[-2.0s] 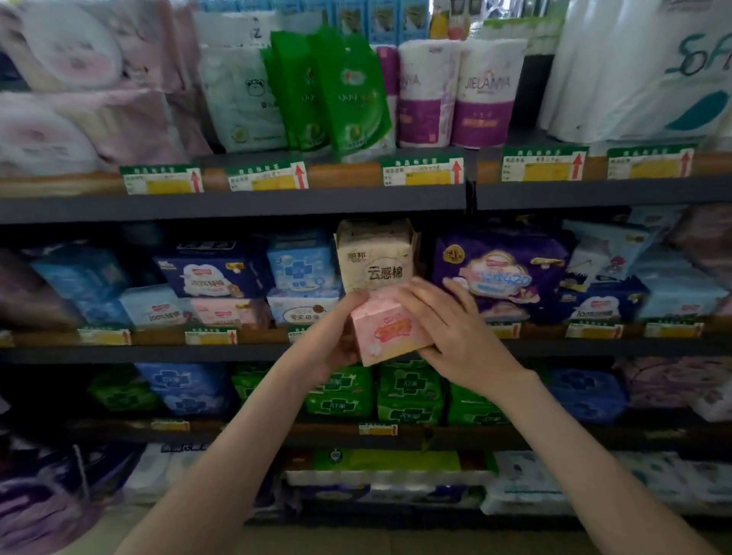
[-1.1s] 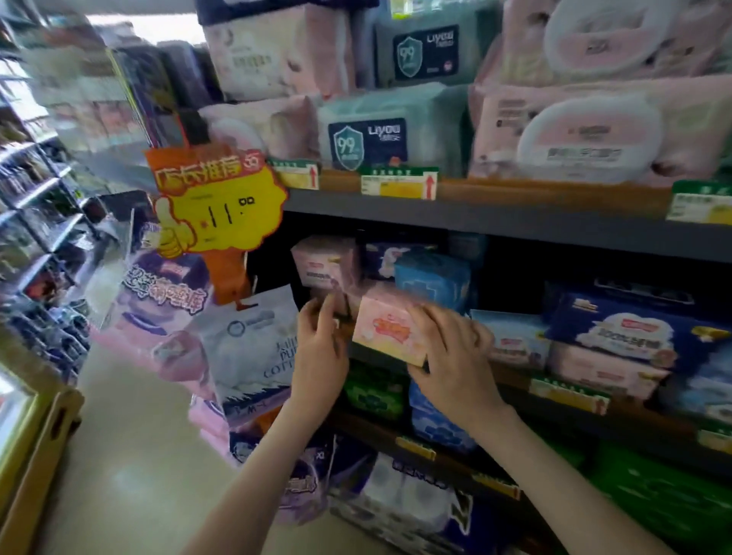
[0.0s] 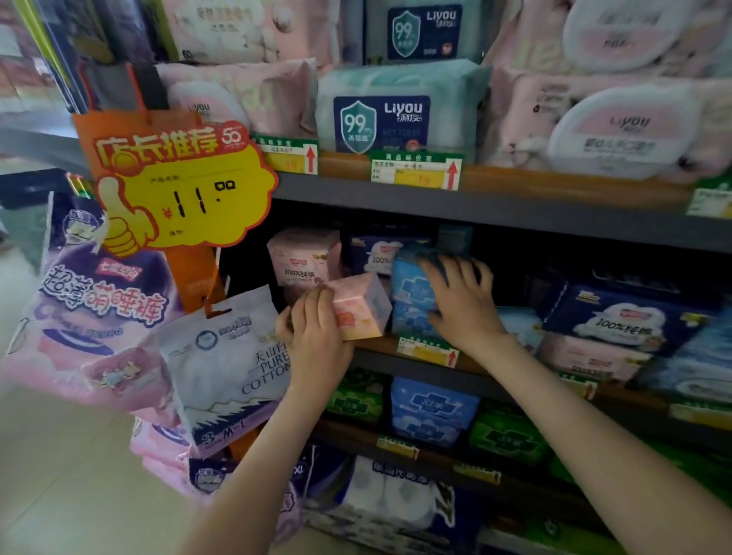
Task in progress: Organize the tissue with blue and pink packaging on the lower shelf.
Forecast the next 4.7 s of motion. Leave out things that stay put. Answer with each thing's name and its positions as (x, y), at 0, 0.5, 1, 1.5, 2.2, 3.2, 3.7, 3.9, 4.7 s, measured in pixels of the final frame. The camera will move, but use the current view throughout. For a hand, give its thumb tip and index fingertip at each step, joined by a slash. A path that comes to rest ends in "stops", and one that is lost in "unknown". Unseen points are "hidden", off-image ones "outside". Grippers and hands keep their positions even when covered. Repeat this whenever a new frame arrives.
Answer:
small pink tissue pack: (356, 307) (356, 305) (335, 297) (319, 289) (316, 292) (367, 272) (373, 266) stops
small bright blue pack with cross logo: (421, 278) (454, 266) (466, 272) (481, 296) stops
navy 100% cotton pack: (383, 254) (383, 254) (383, 254) (364, 255) (375, 259) (462, 272) (448, 287) (434, 295) (350, 304)
left hand: (347, 328)/(325, 292) (349, 324)/(323, 290) (321, 322)/(305, 283) (313, 323)/(290, 280) (317, 315)/(280, 285) (368, 299)/(355, 250) (368, 311)/(356, 260) (337, 309)/(330, 252) (331, 332)/(324, 289)
right hand: (435, 316)/(429, 259) (466, 302)/(464, 249) (417, 295)/(419, 250) (376, 283)/(381, 223) (399, 288)/(395, 256) (464, 292)/(483, 267) (458, 310)/(484, 269) (444, 319)/(465, 276) (359, 319)/(370, 280)

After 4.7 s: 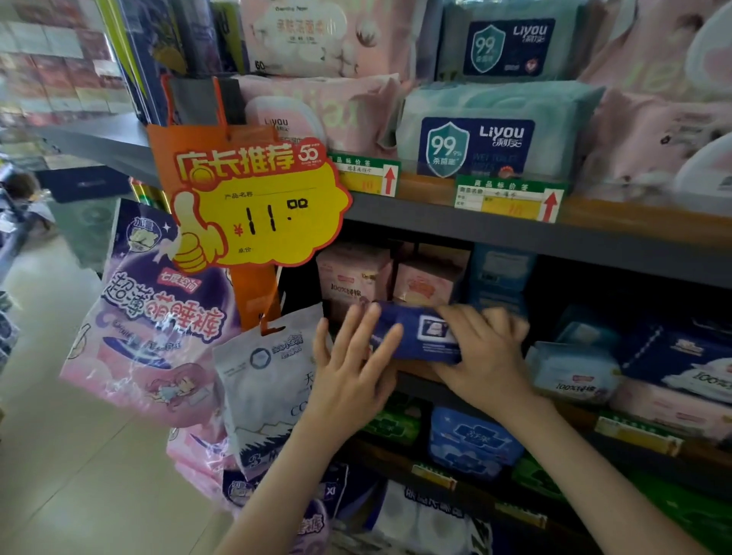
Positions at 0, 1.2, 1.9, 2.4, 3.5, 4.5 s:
navy 100% cotton pack: (414, 333) (379, 357) hidden hidden outside hidden
left hand: (391, 361)/(393, 318) (370, 393)/(324, 365) outside outside outside outside
right hand: (424, 351)/(436, 309) (452, 309)/(475, 264) unknown

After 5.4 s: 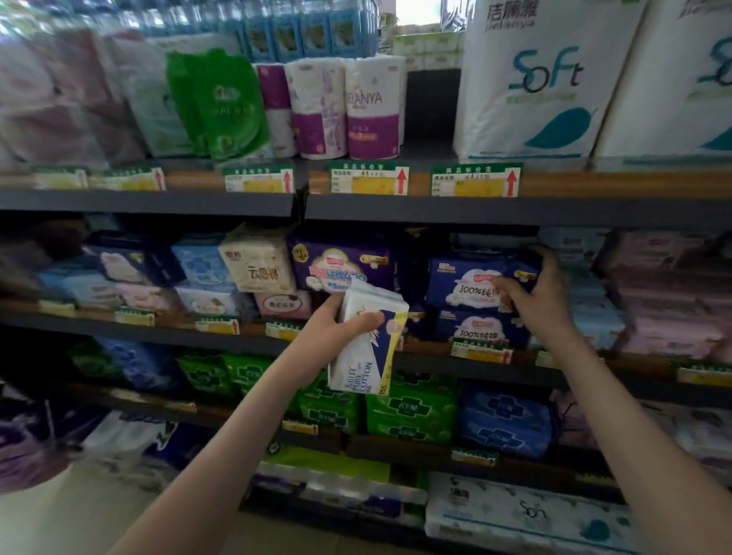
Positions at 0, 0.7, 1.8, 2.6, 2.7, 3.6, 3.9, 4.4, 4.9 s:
white pack with mountain print: (368, 340) (680, 390) outside outside outside outside outside outside outside
left hand: (382, 314)/(372, 298) (705, 422)/(707, 361) outside outside outside outside outside outside outside
right hand: (492, 274)/(526, 249) (663, 426)/(687, 339) outside outside outside outside outside outside outside

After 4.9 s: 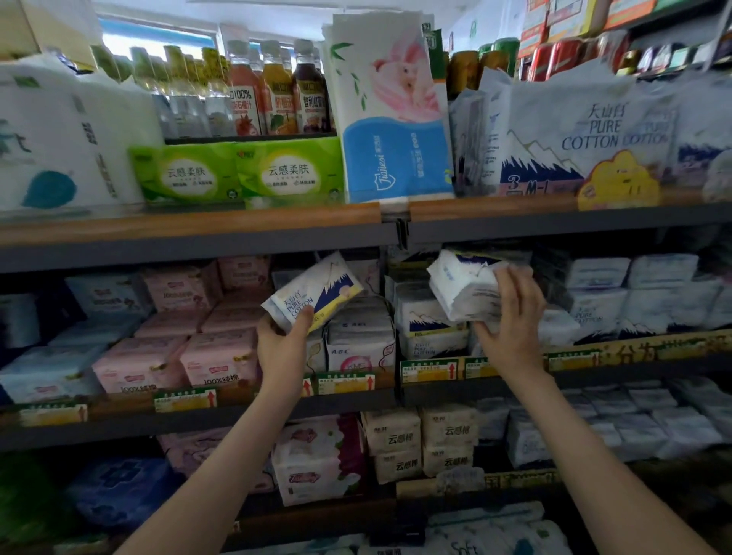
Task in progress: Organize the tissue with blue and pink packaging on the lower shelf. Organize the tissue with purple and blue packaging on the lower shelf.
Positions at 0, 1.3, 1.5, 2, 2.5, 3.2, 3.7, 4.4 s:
white pack with mountain print: (313, 294) (322, 289) (315, 290) (312, 289) (423, 285) (419, 286) (419, 286) hidden
white pack with mountain print: (470, 286) (421, 263) (421, 263) (421, 263) hidden hidden hidden hidden
left hand: (307, 307)/(288, 307) (316, 298)/(297, 293) (311, 298)/(291, 296) (308, 298)/(288, 296) (414, 288)/(383, 271) (404, 321)/(381, 277) (126, 412)/(72, 374) outside
right hand: (473, 311)/(498, 265) (428, 330)/(420, 278) (429, 332)/(428, 290) (436, 318)/(434, 283) (454, 306)/(451, 268) (424, 339)/(427, 297) (195, 404)/(189, 355) outside

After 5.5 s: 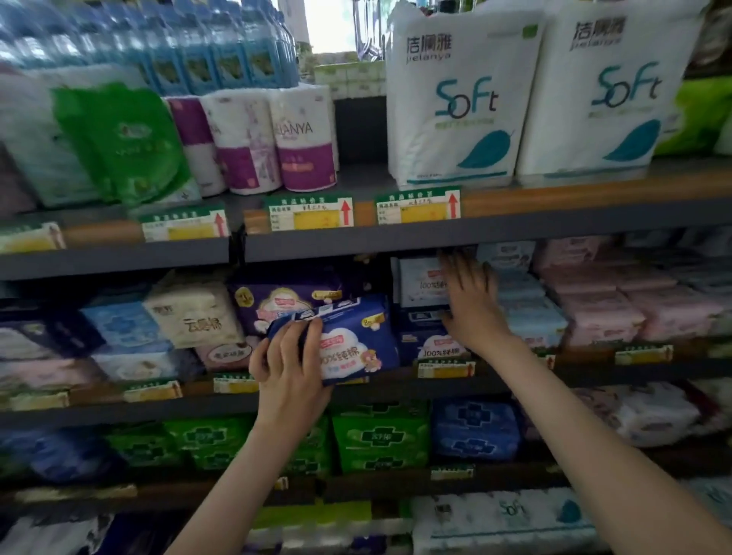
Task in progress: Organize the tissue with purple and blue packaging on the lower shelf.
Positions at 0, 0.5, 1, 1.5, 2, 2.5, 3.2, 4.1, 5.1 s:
navy 100% cotton pack: (340, 341) (360, 339) (419, 324) (419, 318) (439, 322) (430, 309) (436, 289) (447, 286) (437, 285)
light blue 100% cotton pack: (426, 280) (450, 305) (533, 280) (531, 277) (542, 278) (546, 279) (546, 279) (546, 279) (397, 325)
purple tissue pack: (286, 300) (286, 300) (286, 300) (286, 300) (286, 300) (286, 300) (287, 321) (334, 294) (328, 300)
left hand: (326, 378)/(307, 320) (351, 377)/(334, 317) (410, 362)/(403, 302) (409, 352)/(401, 294) (428, 364)/(423, 296) (432, 349)/(417, 287) (322, 357)/(302, 296) (349, 302)/(363, 268) (356, 348)/(327, 302)
right hand: (442, 305)/(446, 245) (466, 325)/(463, 291) (556, 296)/(562, 264) (554, 281)/(560, 259) (499, 308)/(494, 248) (451, 346)/(449, 280) (432, 310)/(428, 266) (467, 313)/(467, 273) (404, 340)/(415, 307)

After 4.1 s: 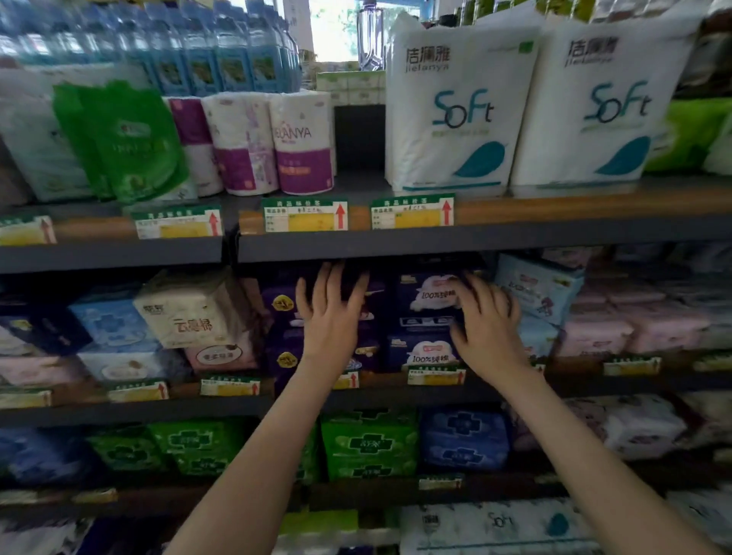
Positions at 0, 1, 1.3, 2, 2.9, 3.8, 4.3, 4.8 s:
light blue 100% cotton pack: (538, 288) (385, 329) (140, 411) outside outside outside outside outside
left hand: (339, 306)/(354, 272) (344, 352)/(316, 306) (123, 444)/(46, 412) outside outside outside outside outside
right hand: (456, 320)/(457, 280) (391, 345)/(404, 312) (151, 427)/(156, 387) outside outside outside outside outside

